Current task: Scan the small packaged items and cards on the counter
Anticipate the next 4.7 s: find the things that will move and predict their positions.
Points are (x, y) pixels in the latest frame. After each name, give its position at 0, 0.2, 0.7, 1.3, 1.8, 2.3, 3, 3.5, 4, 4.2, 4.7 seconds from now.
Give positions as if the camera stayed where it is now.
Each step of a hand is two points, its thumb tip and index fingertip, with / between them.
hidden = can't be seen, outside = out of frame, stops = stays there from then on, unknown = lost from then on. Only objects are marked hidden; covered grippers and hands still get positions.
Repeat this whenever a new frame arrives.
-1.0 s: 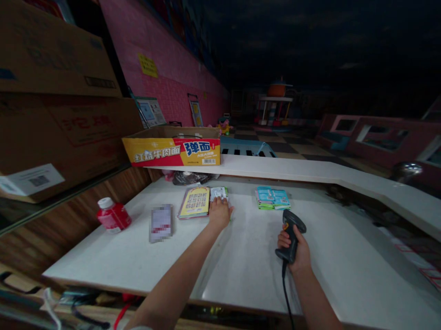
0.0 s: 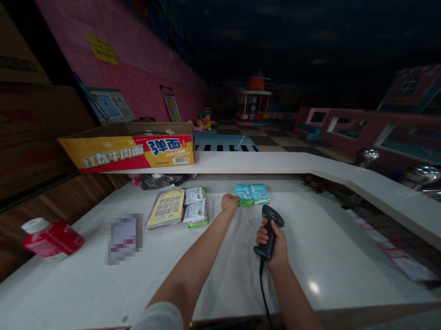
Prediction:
black handheld barcode scanner: (269, 229) (269, 230) (262, 239) (265, 253) (266, 228) (268, 231) (269, 230) (269, 231) (269, 230) (268, 230) (267, 227)
blue sachet: (243, 192) (239, 201) (234, 206) (234, 204) (233, 207) (226, 214) (196, 214) (194, 210) stops
left hand: (240, 198)/(236, 200) (235, 208)/(230, 210) (230, 214)/(227, 208) (230, 214)/(228, 210) (231, 214)/(229, 212) (220, 223)/(219, 220) (193, 219)/(191, 218) (204, 229)/(204, 215) (207, 230)/(204, 214) (209, 226)/(206, 211) (236, 199)/(236, 197)
right hand: (270, 221)/(265, 223) (270, 221)/(265, 223) (256, 226)/(255, 231) (257, 240)/(258, 248) (266, 216)/(262, 220) (268, 222)/(264, 222) (269, 225)/(265, 224) (268, 225)/(265, 224) (268, 224)/(265, 224) (268, 223)/(265, 223) (268, 219)/(263, 221)

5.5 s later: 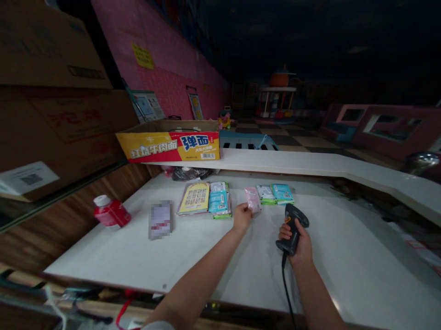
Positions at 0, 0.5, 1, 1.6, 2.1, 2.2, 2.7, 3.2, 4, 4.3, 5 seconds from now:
black handheld barcode scanner: (293, 227) (290, 230) (283, 247) (283, 234) (286, 227) stops
pink sachet: (252, 199) (250, 200) (249, 199) (250, 201) (248, 201) (250, 201) (256, 210) (219, 189) stops
left hand: (255, 207)/(253, 212) (246, 208)/(249, 214) (245, 206)/(247, 213) (246, 208)/(247, 215) (244, 208)/(248, 216) (245, 208)/(250, 215) (247, 208)/(252, 215) (215, 187)/(218, 193) (225, 203)/(220, 195) (227, 205)/(222, 195) (223, 203)/(224, 195)
right hand: (293, 220)/(289, 220) (288, 223)/(285, 224) (272, 240)/(275, 244) (279, 223)/(276, 227) (285, 221)/(282, 221) stops

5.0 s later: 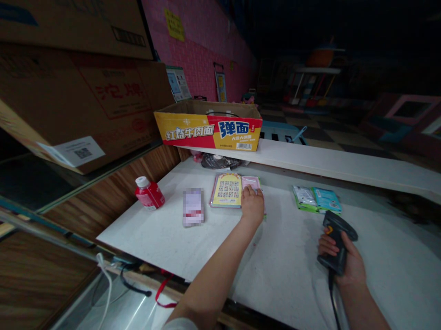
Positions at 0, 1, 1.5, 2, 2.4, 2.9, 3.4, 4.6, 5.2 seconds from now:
black handheld barcode scanner: (337, 239) (345, 238) (359, 244) (359, 244) (356, 246) (344, 245) (342, 276) (334, 235) (333, 234)
blue sachet: (327, 199) (327, 199) (329, 195) (318, 189) (293, 211) (286, 209) (284, 207) (288, 208) (254, 190)
left hand: (258, 198)/(258, 189) (299, 202)/(301, 200) (329, 200)/(311, 192) (312, 194)/(313, 194) (286, 219)/(285, 216) (280, 218)/(281, 214) (280, 214)/(279, 211) (284, 214)/(281, 213) (248, 197)/(248, 195)
right hand: (338, 235)/(330, 231) (353, 232)/(340, 229) (369, 239)/(352, 235) (367, 239)/(351, 235) (362, 242)/(348, 237) (338, 235)/(333, 236) (328, 266)/(323, 260) (336, 228)/(327, 225) (336, 227)/(328, 225)

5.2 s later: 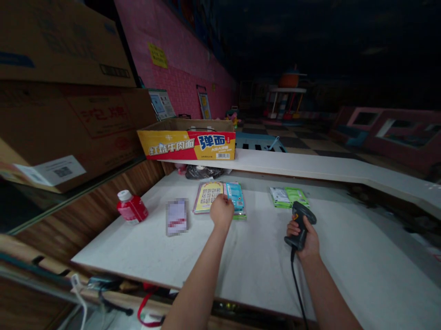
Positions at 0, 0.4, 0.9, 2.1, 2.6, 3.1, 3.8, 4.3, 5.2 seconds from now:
black handheld barcode scanner: (301, 224) (301, 224) (302, 222) (303, 221) (305, 222) (323, 240) (315, 233) (306, 228) (306, 229)
white sachet: (279, 194) (279, 194) (279, 194) (272, 197) (274, 207) (276, 211) (273, 208) (269, 203) (230, 184)
left hand: (228, 201)/(229, 200) (233, 207)/(230, 199) (256, 208)/(258, 202) (273, 201)/(268, 203) (268, 208)/(267, 210) (266, 208)/(266, 211) (265, 207)/(264, 212) (265, 208)/(263, 212) (226, 186)/(225, 186)
right hand: (301, 217)/(297, 217) (301, 217)/(297, 217) (303, 214)/(298, 216) (306, 213)/(299, 214) (305, 212)/(298, 215) (311, 237)/(315, 241) (313, 221)/(305, 225) (309, 222)/(301, 223) (308, 221)/(301, 222)

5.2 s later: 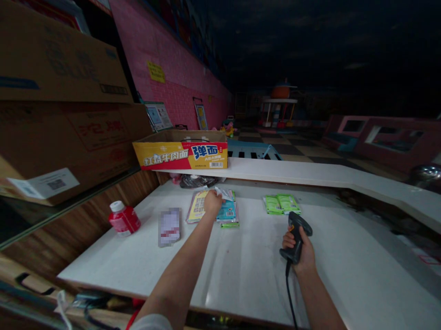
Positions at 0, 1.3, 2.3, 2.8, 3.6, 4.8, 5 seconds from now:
black handheld barcode scanner: (297, 236) (297, 233) (297, 234) (290, 242) (292, 236) (296, 237) (297, 238)
green sachet: (272, 204) (272, 204) (258, 206) (258, 203) (260, 207) (206, 198) (206, 199)
left hand: (220, 195)/(219, 195) (259, 206)/(262, 205) (259, 210)/(251, 215) (257, 211)/(251, 215) (259, 212)/(253, 216) (200, 200)/(198, 201) (202, 205)/(201, 201)
right hand: (298, 227)/(292, 229) (299, 225)/(292, 227) (298, 224)/(292, 226) (282, 232)/(281, 237) (290, 224)/(285, 230) (298, 230)/(293, 231) (298, 231)/(293, 230)

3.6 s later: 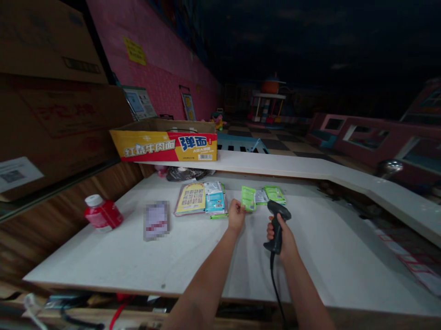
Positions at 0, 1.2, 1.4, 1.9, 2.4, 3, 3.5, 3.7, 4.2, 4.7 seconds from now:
black handheld barcode scanner: (277, 225) (281, 225) (281, 226) (282, 226) (282, 227) (283, 226) (281, 225) (280, 224) (290, 224) (290, 224)
green sachet: (248, 199) (194, 192) stops
left hand: (247, 203)/(241, 208) (188, 193)/(186, 195) (190, 198)/(189, 194) (200, 204)/(201, 199) (200, 204)/(201, 201) (201, 205)/(202, 198) (225, 203)/(229, 197) (238, 207)/(243, 203) (268, 196)/(268, 199) (270, 194)/(268, 193)
right hand: (276, 214)/(271, 219) (282, 219)/(278, 220) (282, 220)/(278, 220) (283, 221)/(278, 220) (284, 222)/(279, 221) (283, 223)/(280, 220) (283, 220)/(278, 219) (283, 218)/(278, 218) (294, 219)/(287, 219) (294, 218)/(287, 218)

